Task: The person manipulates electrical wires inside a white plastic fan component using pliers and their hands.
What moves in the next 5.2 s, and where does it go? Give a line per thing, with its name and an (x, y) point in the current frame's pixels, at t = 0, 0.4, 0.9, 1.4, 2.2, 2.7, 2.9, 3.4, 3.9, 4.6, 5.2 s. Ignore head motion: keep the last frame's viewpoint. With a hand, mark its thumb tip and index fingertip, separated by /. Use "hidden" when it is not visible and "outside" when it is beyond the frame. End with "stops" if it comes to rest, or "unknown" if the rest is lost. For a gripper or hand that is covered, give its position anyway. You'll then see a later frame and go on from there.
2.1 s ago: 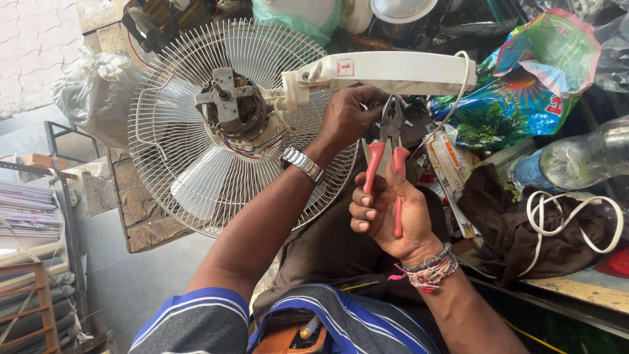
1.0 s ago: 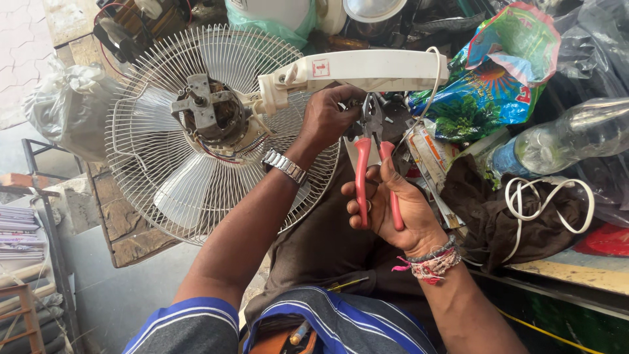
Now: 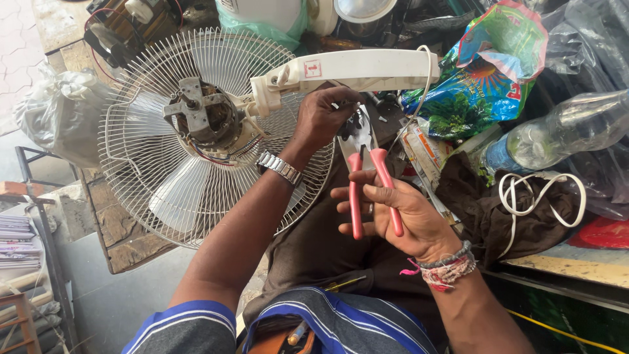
red-handled pliers: (366, 153) (389, 170) (373, 166) (371, 161) (383, 183) (392, 169) (389, 168) (391, 156) (384, 149) (387, 147) (390, 147)
bunch of thin electrical wires: (348, 104) (359, 104) (356, 106) (358, 110) (363, 115) (366, 112) (366, 112) (361, 99) stops
left hand: (354, 108)/(359, 102) (354, 107)/(363, 100) (356, 108)/(362, 102) (356, 109)/(362, 103) (357, 123)/(370, 110) (366, 117)/(368, 111) (366, 115)/(368, 110) (358, 102)/(353, 105) (359, 103)/(352, 109) (362, 107)/(359, 106) (362, 108)/(360, 106)
right hand: (373, 185)/(354, 178) (382, 209)/(376, 185) (379, 195)/(361, 182) (370, 193)/(358, 183) (393, 228)/(374, 198) (399, 213)/(376, 194) (402, 211)/(379, 192) (383, 197)/(388, 167) (378, 186)/(391, 158) (380, 186)/(377, 160) (382, 186)/(380, 162)

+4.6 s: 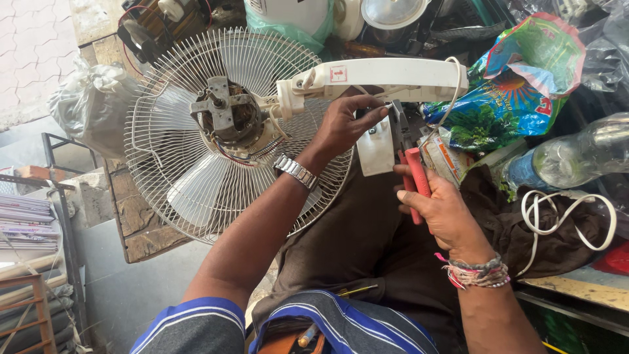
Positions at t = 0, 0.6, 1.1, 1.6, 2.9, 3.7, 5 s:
left hand: (386, 112)/(382, 110) (385, 113)/(383, 110) (386, 113)/(383, 111) (385, 114)/(383, 111) (386, 114)/(381, 116) (386, 118)/(381, 117) (387, 125)/(380, 119)
right hand: (400, 193)/(398, 166) (401, 192)/(400, 168) (404, 181)/(417, 167) (404, 185)/(407, 171) (396, 195)/(398, 167) (401, 195)/(399, 174) (405, 200)/(401, 173)

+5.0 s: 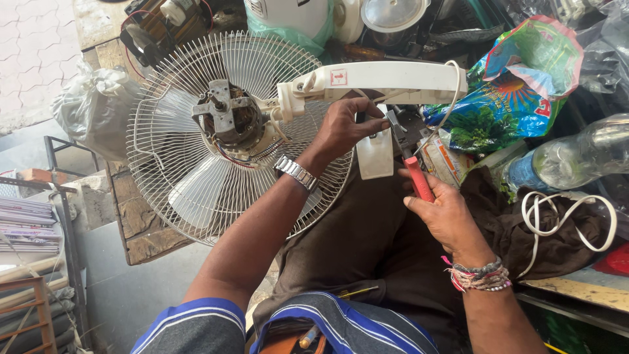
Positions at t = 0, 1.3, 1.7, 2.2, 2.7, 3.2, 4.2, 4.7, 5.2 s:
left hand: (387, 126)/(380, 120) (387, 120)/(384, 114) (385, 115)/(381, 114) (389, 122)/(384, 113) (385, 114)/(382, 112) (381, 110)/(382, 115) (386, 116)/(380, 113) stops
right hand: (405, 200)/(401, 174) (406, 199)/(402, 170) (397, 200)/(400, 164) (398, 203)/(398, 172) (404, 198)/(403, 169) (398, 194)/(395, 164) (400, 188)/(398, 177) (401, 188)/(400, 168) (397, 180)/(401, 177)

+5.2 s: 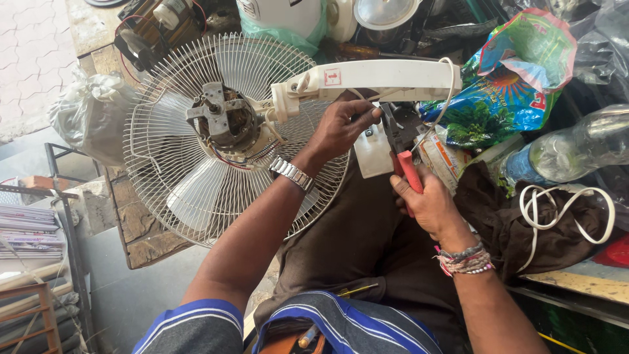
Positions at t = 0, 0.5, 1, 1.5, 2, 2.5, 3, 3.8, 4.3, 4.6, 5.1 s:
red-handled pliers: (401, 154) (398, 155) (403, 160) (420, 162) (422, 161) (417, 161) (411, 177) (499, 156) (430, 153) (435, 148) (431, 170)
left hand: (380, 113)/(375, 116) (379, 112)/(374, 118) (377, 112)/(376, 110) (377, 116)/(378, 112) (379, 119)/(378, 114) (381, 117)/(379, 115) (379, 120)/(375, 117) (377, 113)/(372, 115) (376, 112)/(374, 110) (378, 113)/(376, 110) (363, 99)/(368, 91)
right hand: (393, 179)/(398, 176) (388, 182)/(390, 189) (396, 190)/(393, 178) (415, 199)/(427, 174) (414, 198)/(427, 170) (404, 192)/(408, 172) (402, 206)/(396, 195) (472, 179)/(475, 170) (433, 159)/(421, 151) (436, 162)/(425, 153) (429, 199)/(417, 188)

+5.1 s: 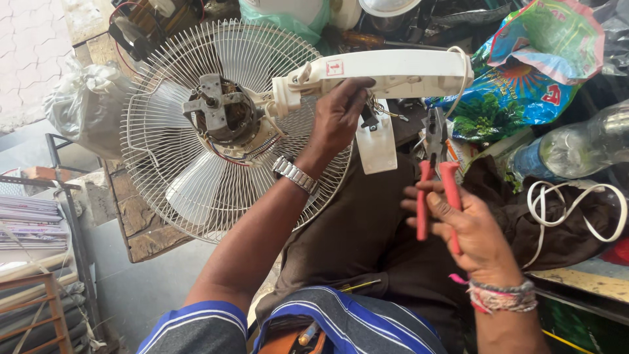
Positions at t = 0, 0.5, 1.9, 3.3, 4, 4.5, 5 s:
red-handled pliers: (435, 167) (408, 185) (416, 149) (446, 144) (421, 152) (411, 149) (411, 145)
bunch of thin electrical wires: (375, 102) (388, 110) (384, 100) (385, 102) (388, 103) (388, 111) (388, 112)
left hand: (367, 93)/(372, 85) (378, 125)/(388, 104) (382, 107)/(379, 101) (382, 108)/(379, 101) (383, 110)/(381, 104) (385, 117)/(385, 111) (385, 119)/(385, 111)
right hand: (433, 197)/(421, 186) (397, 211)/(390, 203) (405, 182)/(404, 168) (437, 170)/(438, 164) (422, 192)/(416, 161) (412, 183)/(409, 154) (408, 178)/(418, 151)

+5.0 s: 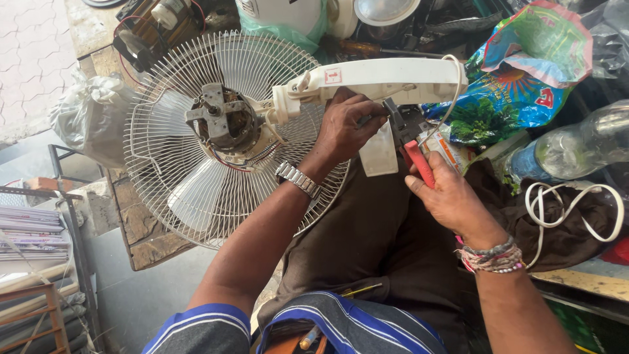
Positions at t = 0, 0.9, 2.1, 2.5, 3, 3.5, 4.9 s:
red-handled pliers: (410, 147) (431, 146) (411, 164) (410, 163) (410, 158) (416, 137) (430, 141)
bunch of thin electrical wires: (386, 114) (387, 113) (376, 106) (376, 108) (376, 105) (372, 105) (378, 100)
left hand: (383, 121)/(384, 113) (385, 118)/(384, 112) (370, 104)/(368, 97) (370, 105)/(368, 99) (369, 108)/(370, 95) (367, 111)/(361, 98) (371, 105)/(372, 96)
right hand: (407, 179)/(416, 152) (428, 161)/(419, 171) (409, 182)/(395, 174) (408, 182)/(394, 173) (404, 191)/(409, 173) (416, 173)/(428, 145) (417, 176)/(422, 155)

